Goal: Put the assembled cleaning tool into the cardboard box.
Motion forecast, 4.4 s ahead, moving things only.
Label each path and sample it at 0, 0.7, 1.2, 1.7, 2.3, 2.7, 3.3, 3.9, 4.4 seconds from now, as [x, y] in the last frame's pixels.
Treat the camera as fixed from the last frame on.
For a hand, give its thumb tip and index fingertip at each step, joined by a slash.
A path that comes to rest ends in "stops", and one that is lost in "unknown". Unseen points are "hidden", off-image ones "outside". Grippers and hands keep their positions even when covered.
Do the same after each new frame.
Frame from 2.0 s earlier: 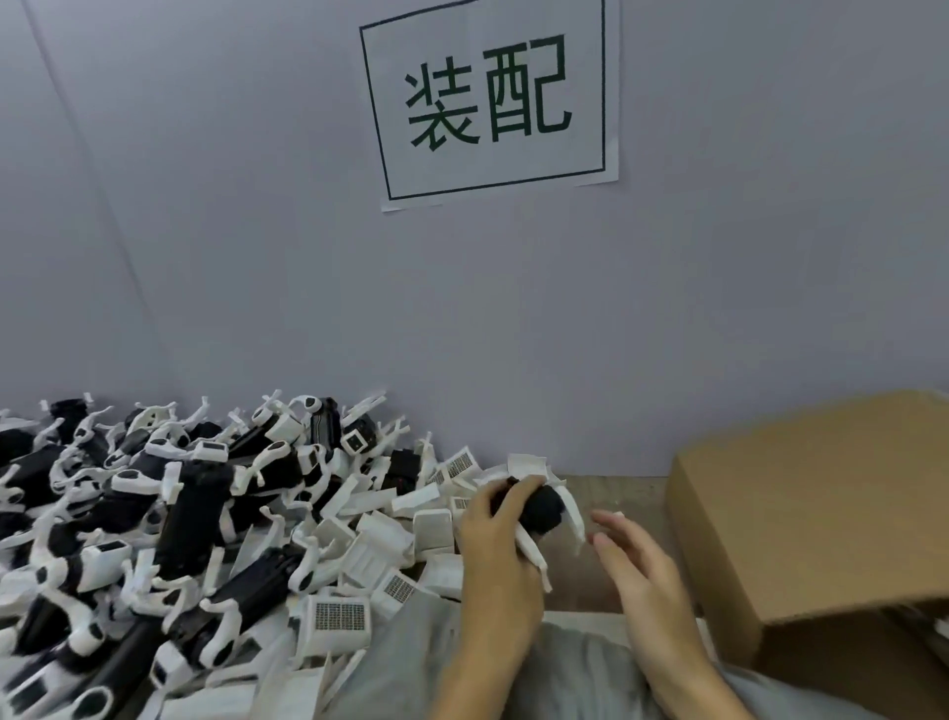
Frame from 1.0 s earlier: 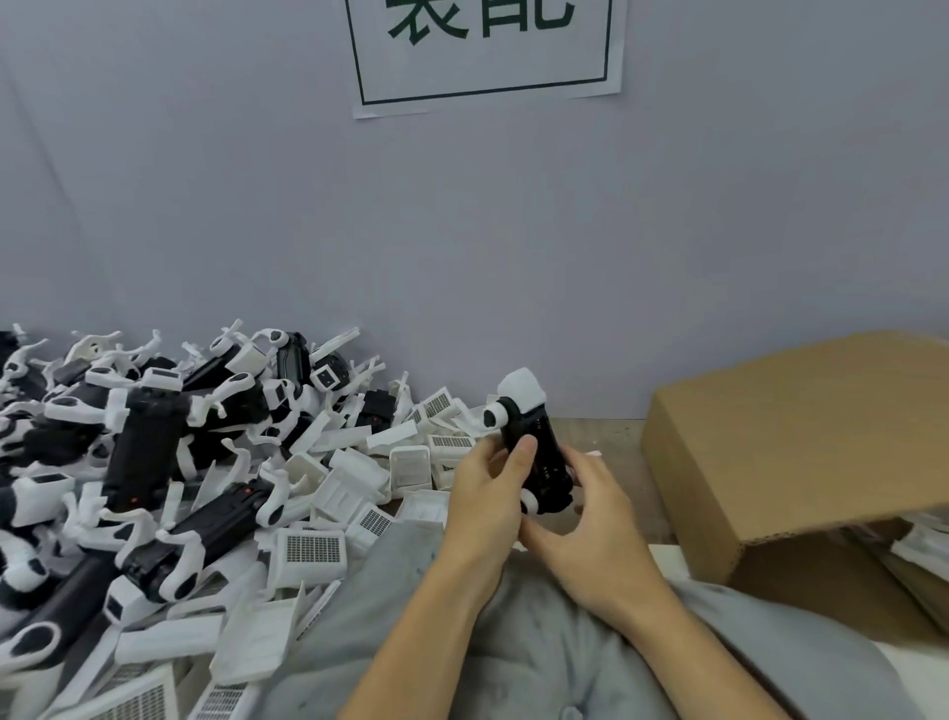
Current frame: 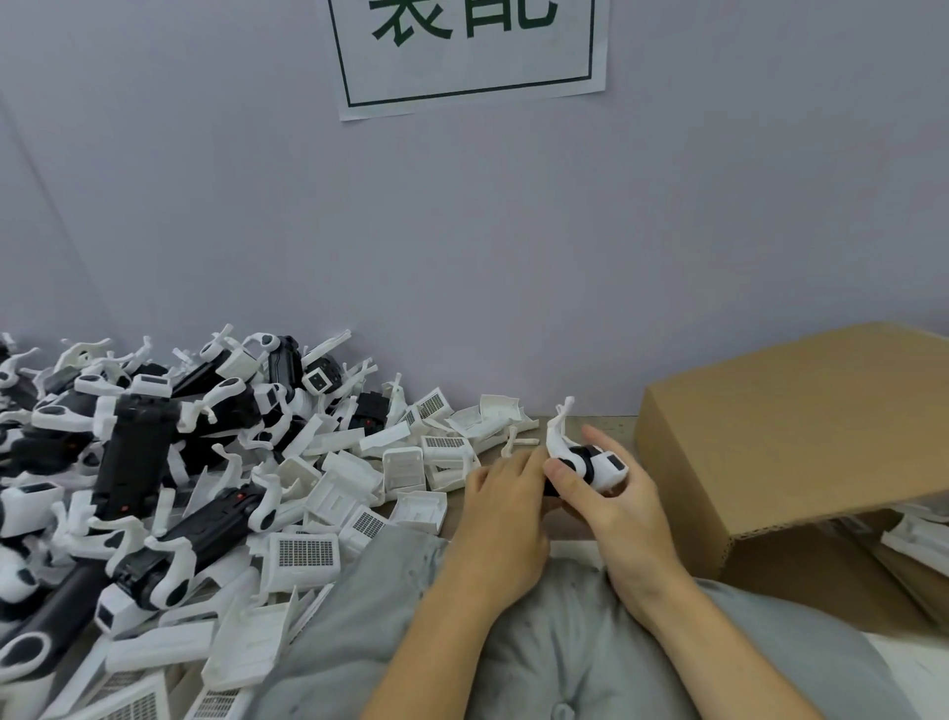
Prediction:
black handle body with white legs: [571, 471] [520, 435] [460, 454] [510, 441] [510, 444] [517, 443] [518, 441] [378, 443] [394, 434]
left hand: [530, 504]/[561, 459] [511, 447]/[519, 425] [456, 416]/[485, 425] [481, 428]/[523, 426] [489, 431]/[521, 434] [497, 434]/[523, 430] [499, 433]/[525, 428] [379, 401]/[399, 403] [405, 399]/[407, 406]
right hand: [541, 475]/[571, 428] [560, 457]/[567, 429] [515, 485]/[505, 492] [529, 479]/[509, 497] [532, 494]/[511, 494] [535, 485]/[513, 493] [536, 488]/[514, 492] [497, 530]/[501, 519] [452, 501]/[447, 508]

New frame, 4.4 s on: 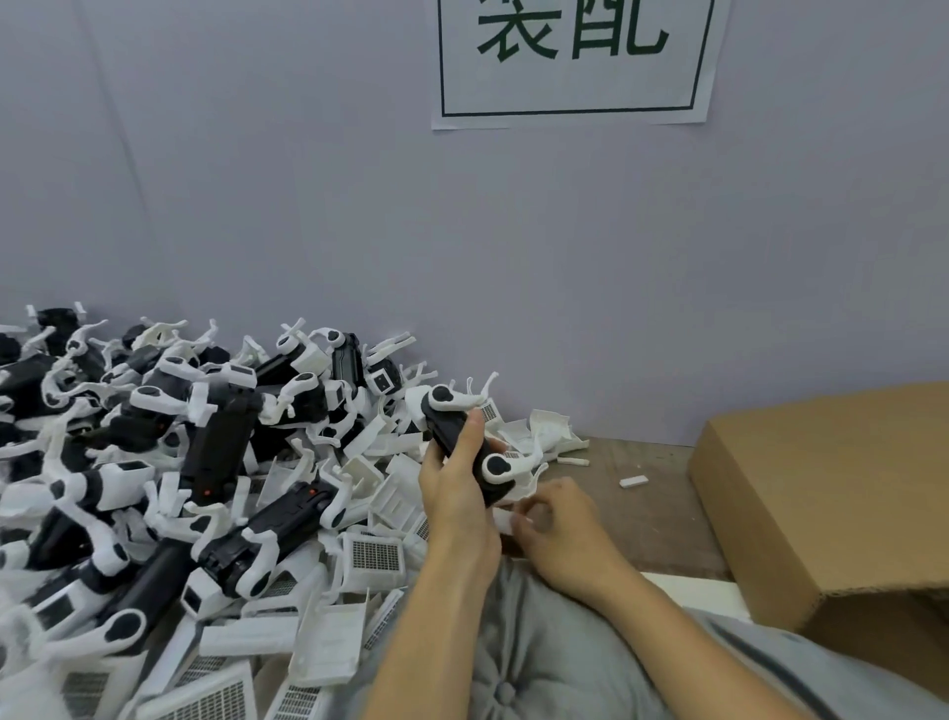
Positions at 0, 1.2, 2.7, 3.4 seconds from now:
black handle body with white legs: [467, 447] [591, 486] [585, 486] [612, 480]
white grille filter cover: [503, 521] [634, 498] [607, 494] [632, 486]
left hand: [482, 413]/[480, 419] [573, 464]/[615, 457] [583, 460]/[601, 467] [612, 490]/[625, 484]
right hand: [512, 518]/[510, 525] [584, 488]/[607, 468] [603, 485]/[585, 487] [629, 469]/[605, 477]

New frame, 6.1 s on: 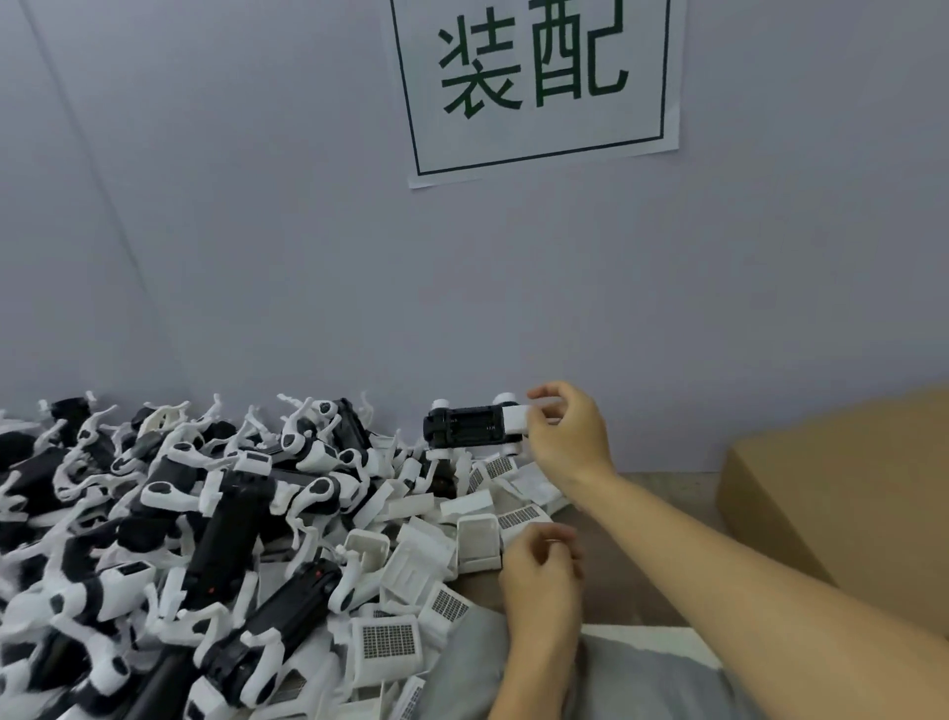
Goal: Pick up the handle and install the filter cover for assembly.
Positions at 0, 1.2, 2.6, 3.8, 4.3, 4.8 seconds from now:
black handle body with white legs: hidden [553, 510] [653, 537] [560, 517] [564, 532] [561, 529]

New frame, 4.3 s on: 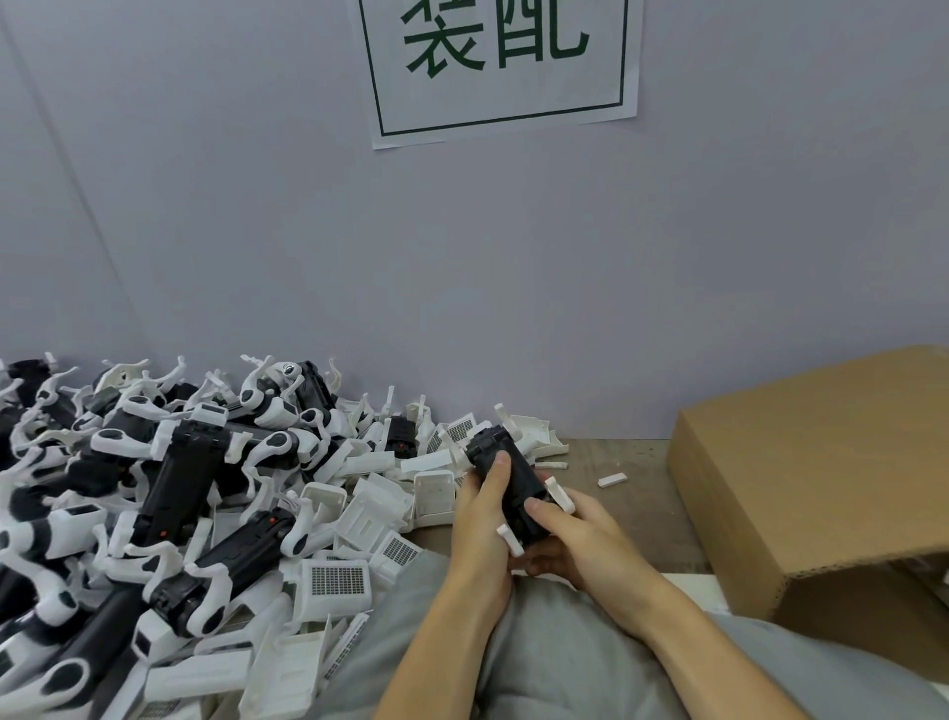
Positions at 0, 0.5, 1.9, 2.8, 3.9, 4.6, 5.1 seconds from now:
black handle body with white legs: [512, 484] [509, 481] [513, 478] [512, 479] [364, 419] [451, 469] [519, 483]
white grille filter cover: [434, 497] [434, 497] [434, 497] [434, 497] [421, 496] [573, 476] [584, 457]
left hand: [506, 455]/[517, 462] [500, 454]/[517, 461] [508, 455]/[514, 455] [511, 456]/[516, 460] [376, 403]/[344, 415] [492, 441]/[493, 459] [518, 469]/[527, 471]
right hand: [520, 502]/[505, 504] [524, 519]/[499, 505] [527, 511]/[516, 517] [528, 518]/[515, 516] [430, 477]/[433, 459] [582, 492]/[568, 461] [570, 459]/[573, 443]

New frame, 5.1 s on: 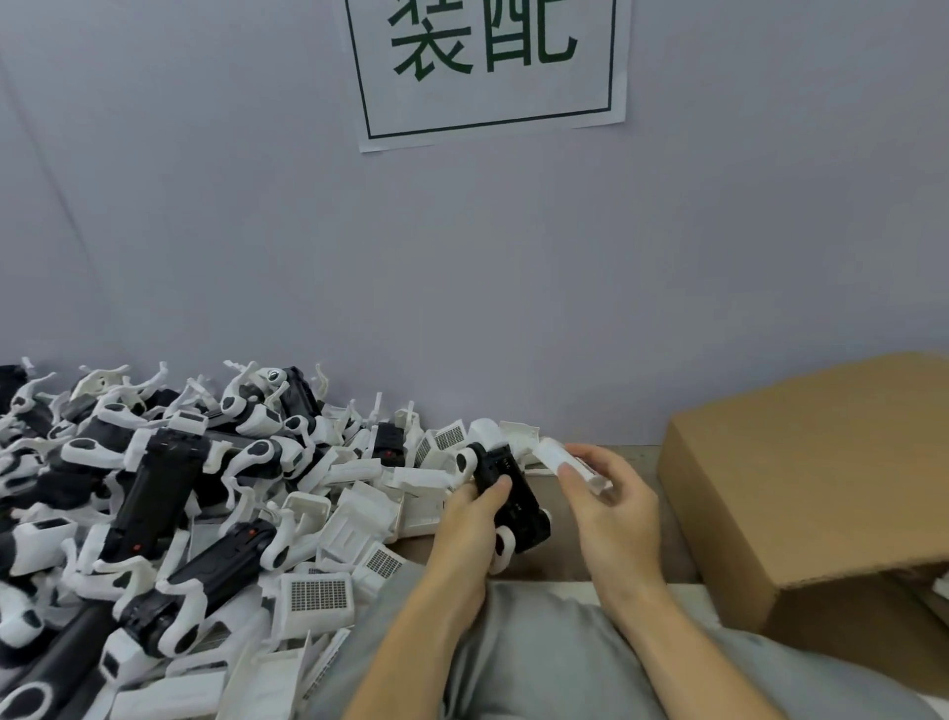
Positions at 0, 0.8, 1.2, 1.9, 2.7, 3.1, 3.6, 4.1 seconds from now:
black handle body with white legs: [507, 491] [528, 500] [530, 500] [521, 493] [521, 482] [513, 469] [545, 485] [516, 483]
white grille filter cover: [572, 466] [531, 505] [530, 508] [523, 494] [520, 476] [516, 462] [515, 471] [513, 481]
left hand: [506, 478]/[515, 479] [522, 480]/[536, 474] [517, 482]/[537, 482] [520, 483]/[534, 477] [519, 477]/[530, 486] [475, 455]/[513, 473] [470, 454]/[493, 444] [464, 445]/[480, 455]
right hand: [559, 467]/[561, 451] [538, 475]/[530, 470] [537, 474]/[532, 473] [531, 479]/[519, 483] [526, 481]/[521, 471] [492, 502]/[514, 448] [583, 473]/[560, 486] [538, 530]/[518, 466]

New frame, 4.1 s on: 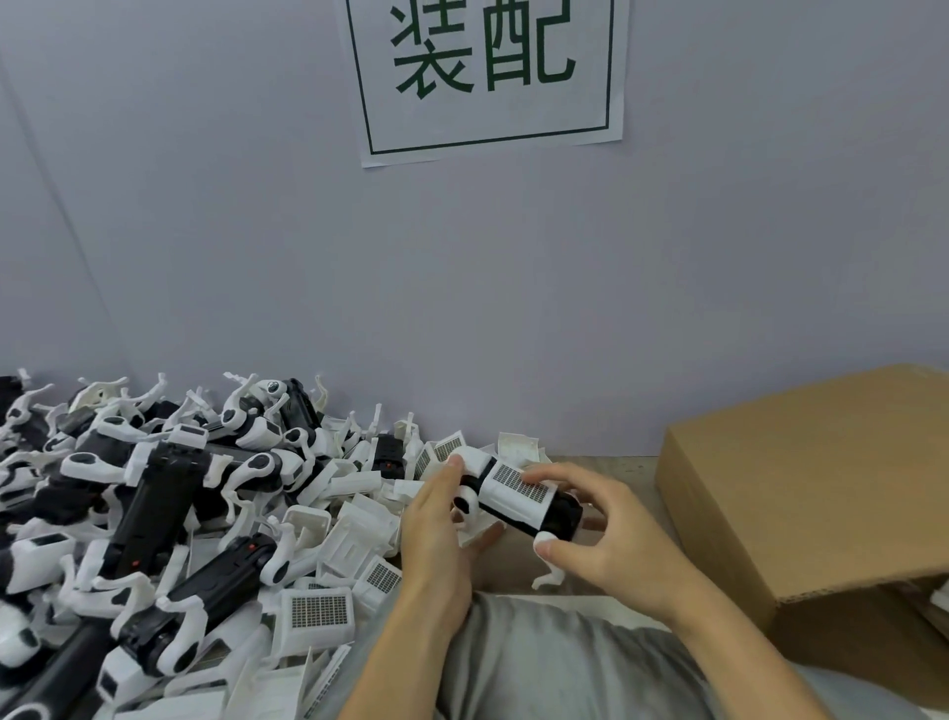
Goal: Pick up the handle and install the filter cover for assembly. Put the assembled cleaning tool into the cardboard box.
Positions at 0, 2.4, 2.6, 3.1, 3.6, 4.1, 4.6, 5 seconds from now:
black handle body with white legs: [389, 456] [419, 435] [463, 430] [511, 476] [510, 491] [502, 495] [496, 477] [490, 465]
left hand: [465, 458]/[481, 468] [470, 524]/[485, 513] [468, 505]/[485, 503] [511, 466]/[524, 480] [486, 488]/[510, 496] [482, 498]/[509, 506] [485, 483]/[501, 484] [480, 467]/[499, 473]
right hand: [539, 543]/[519, 480] [440, 383]/[428, 375] [498, 394]/[483, 382] [574, 509]/[547, 512] [569, 532]/[561, 561] [561, 548]/[536, 535] [556, 523]/[530, 526] [525, 528]/[499, 507]

